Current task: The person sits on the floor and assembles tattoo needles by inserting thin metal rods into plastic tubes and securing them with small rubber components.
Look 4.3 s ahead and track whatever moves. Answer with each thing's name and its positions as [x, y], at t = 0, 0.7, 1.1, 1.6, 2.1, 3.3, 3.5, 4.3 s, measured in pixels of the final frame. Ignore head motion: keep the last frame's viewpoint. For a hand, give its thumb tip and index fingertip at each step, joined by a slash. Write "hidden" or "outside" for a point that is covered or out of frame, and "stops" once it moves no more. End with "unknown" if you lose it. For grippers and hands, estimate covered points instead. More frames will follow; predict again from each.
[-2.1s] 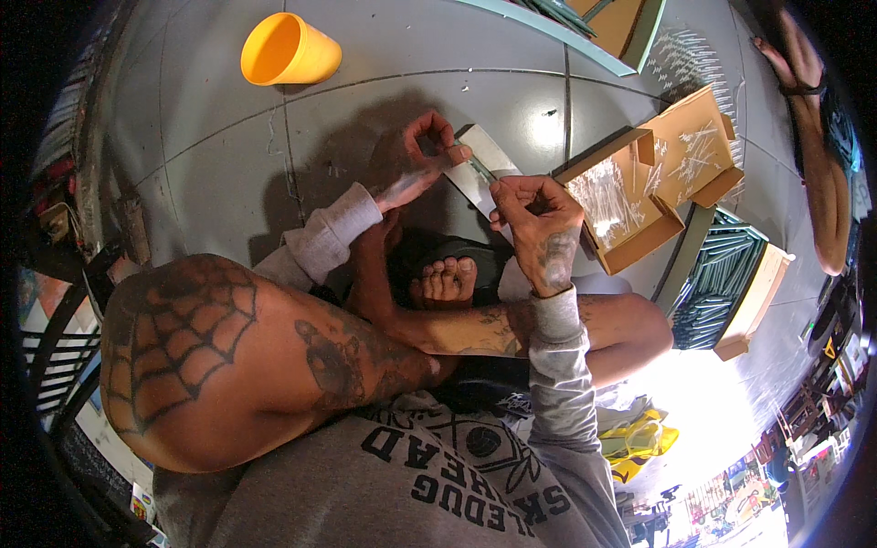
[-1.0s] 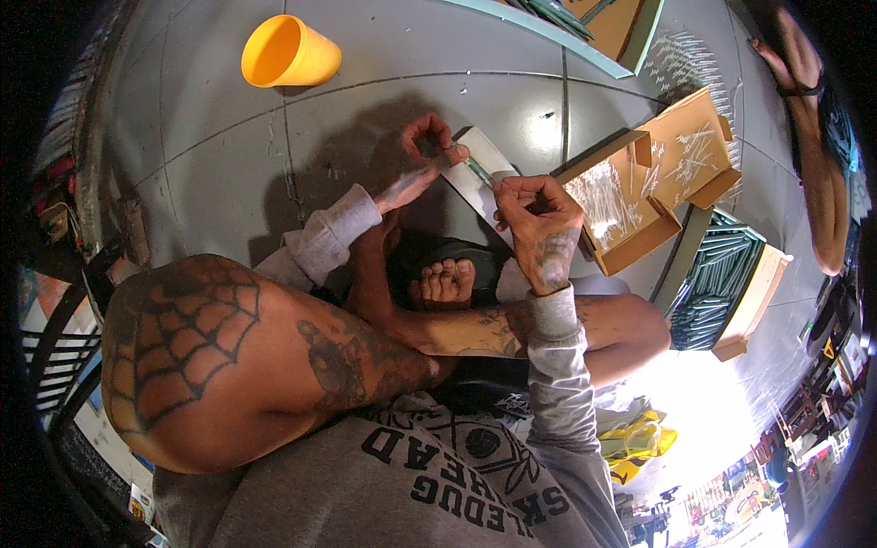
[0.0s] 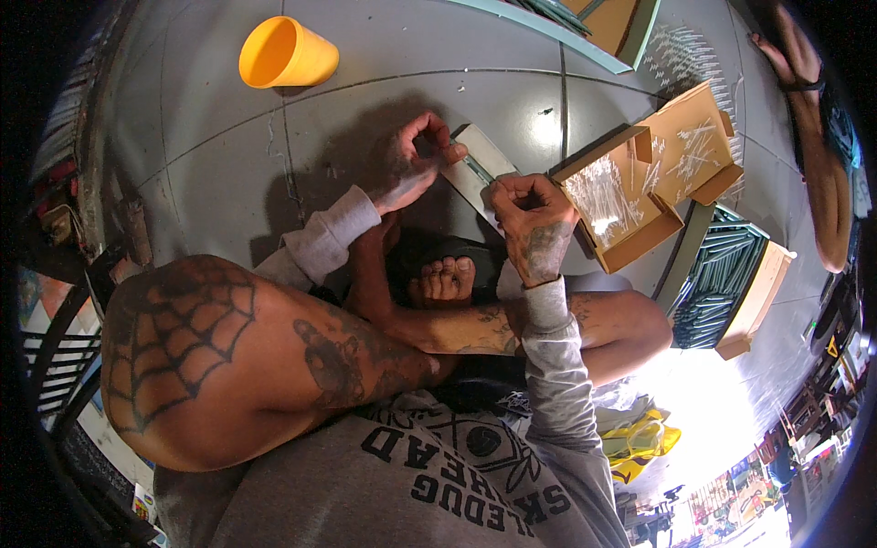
left hand: [462, 149]/[442, 146] [472, 161]/[458, 147] [474, 170]/[460, 154] [478, 169]/[461, 155] [472, 170]/[460, 156] [474, 176]/[459, 154] [478, 178]/[460, 156] [488, 179]/[473, 151]
right hand: [502, 186]/[506, 186] [501, 185]/[505, 186] [500, 185]/[506, 187] [499, 185]/[503, 185] [502, 196]/[507, 189] [508, 200]/[514, 200] [516, 203]/[518, 206] [514, 207]/[520, 206]

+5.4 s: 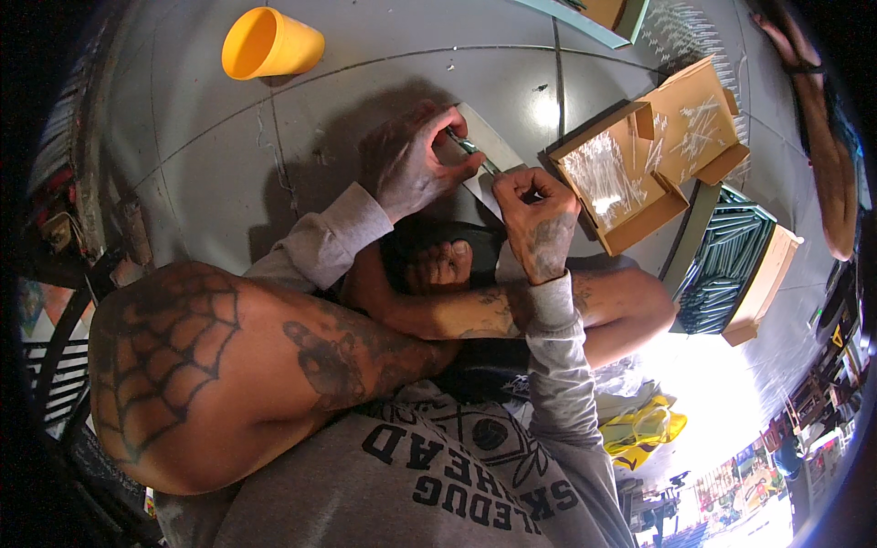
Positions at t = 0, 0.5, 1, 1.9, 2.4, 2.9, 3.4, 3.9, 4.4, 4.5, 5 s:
right hand: [502, 178]/[509, 186] [499, 178]/[506, 185] [501, 179]/[505, 185] [510, 199]/[521, 187] [515, 200]/[524, 190] [518, 204]/[529, 193] [523, 207]/[533, 196] [526, 208]/[541, 202] [525, 210]/[540, 204] [525, 210]/[539, 202] [516, 187]/[518, 165]

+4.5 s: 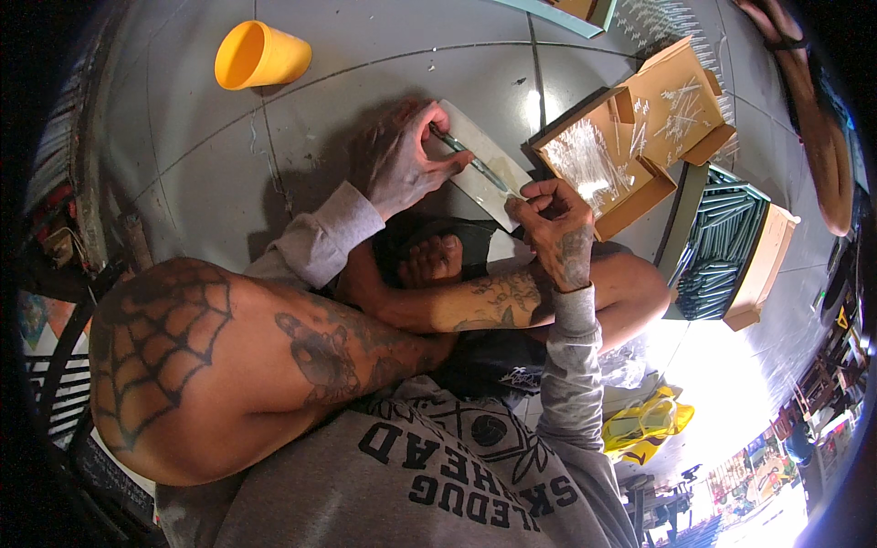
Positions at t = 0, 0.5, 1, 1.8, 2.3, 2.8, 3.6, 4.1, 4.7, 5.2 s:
dark green pen with white lettering: [467, 155] [466, 155] [471, 155] [470, 155] [470, 156] [472, 157] [473, 159] [471, 158] [461, 135] [417, 146]
left hand: [469, 160]/[444, 132] [473, 159]/[438, 130] [475, 159]/[442, 130] [477, 161]/[441, 129] [478, 161]/[441, 129] [480, 161]/[443, 126] [481, 165]/[443, 128] [483, 183]/[446, 131] [415, 103]/[416, 96] [407, 138]/[418, 100]
right hand: [513, 202]/[528, 193] [503, 179]/[503, 156] [499, 175]/[491, 157] [498, 180]/[499, 162] [515, 187]/[528, 176] [516, 192]/[530, 184] [548, 214]/[551, 204] [530, 188]/[543, 172] [483, 177]/[509, 157] [421, 171]/[421, 172]

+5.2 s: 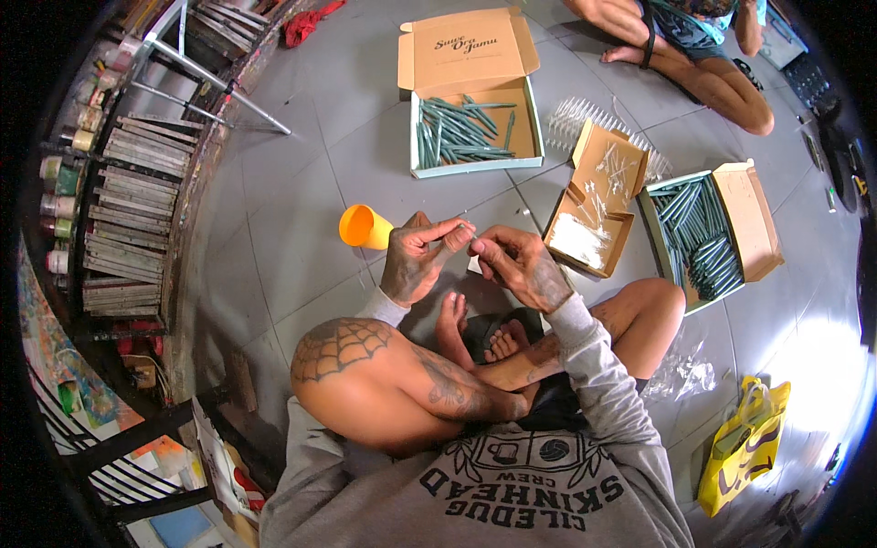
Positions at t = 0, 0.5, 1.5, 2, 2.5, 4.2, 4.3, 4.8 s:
dark green pen with white lettering: [473, 241] [482, 322] [482, 325] [462, 323] [416, 331] stops
left hand: [468, 236]/[467, 224] [465, 285]/[472, 273] [456, 305]/[459, 278] [440, 304]/[453, 277] [353, 271]/[386, 271] [375, 291]/[367, 284] [380, 294]/[367, 286] [391, 296]/[375, 288]
right hand: [477, 245]/[478, 257] [485, 298]/[472, 302] [479, 335]/[484, 294] [453, 327]/[464, 319] [441, 370]/[417, 320] [419, 340]/[415, 323] [418, 338]/[417, 324] [415, 332]/[410, 322]

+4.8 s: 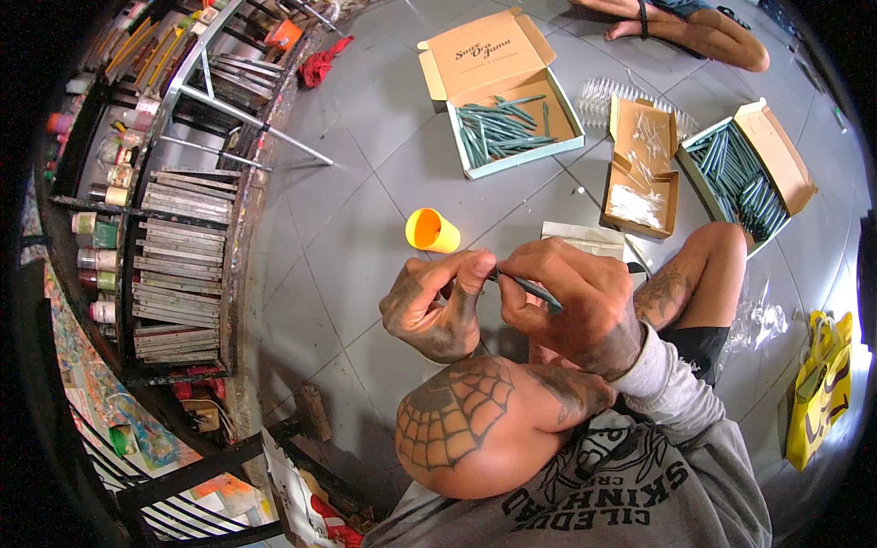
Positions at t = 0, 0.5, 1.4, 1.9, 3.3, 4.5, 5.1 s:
dark green pen with white lettering: [518, 284] [516, 287] [524, 291] [529, 290] [529, 297] [532, 313] [531, 296]
left hand: [489, 254]/[471, 250] [495, 256]/[478, 250] [496, 259]/[480, 250] [503, 256]/[489, 247] [471, 257]/[478, 251] [456, 257]/[472, 257] [466, 245]/[483, 244]
right hand: [519, 286]/[517, 268] [517, 290]/[524, 270] [525, 298]/[532, 282] [532, 294]/[543, 285] [544, 273]/[521, 232] [579, 323]/[567, 294] [563, 299]/[544, 273]

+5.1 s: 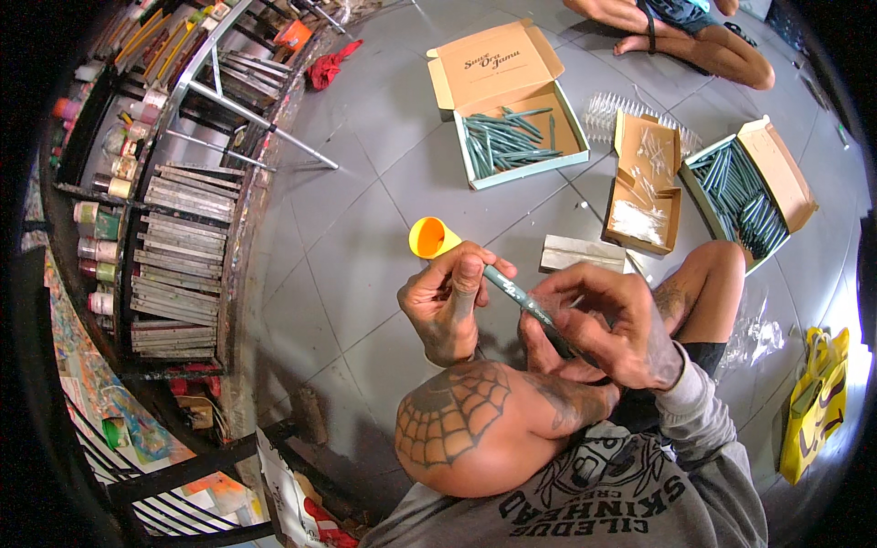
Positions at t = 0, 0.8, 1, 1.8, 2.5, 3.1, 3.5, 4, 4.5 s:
dark green pen with white lettering: [534, 310] [540, 302] [546, 305] [541, 306] [542, 294] [546, 341] [551, 346] [549, 343] [545, 341]
left hand: [473, 258]/[489, 257] [510, 263]/[519, 269] [519, 266]/[527, 270] [517, 276]/[528, 265] [522, 271]/[541, 280] [515, 259]/[544, 275] [535, 261]/[557, 281] [522, 250]/[554, 282] [516, 252]/[552, 279]
right hand: [565, 313]/[548, 288] [542, 309]/[536, 311] [545, 311]/[544, 312] [547, 319]/[541, 315] [541, 306]/[542, 316] [570, 292]/[579, 261] [568, 308]/[561, 280] [572, 341]/[554, 306] [583, 334]/[549, 312]

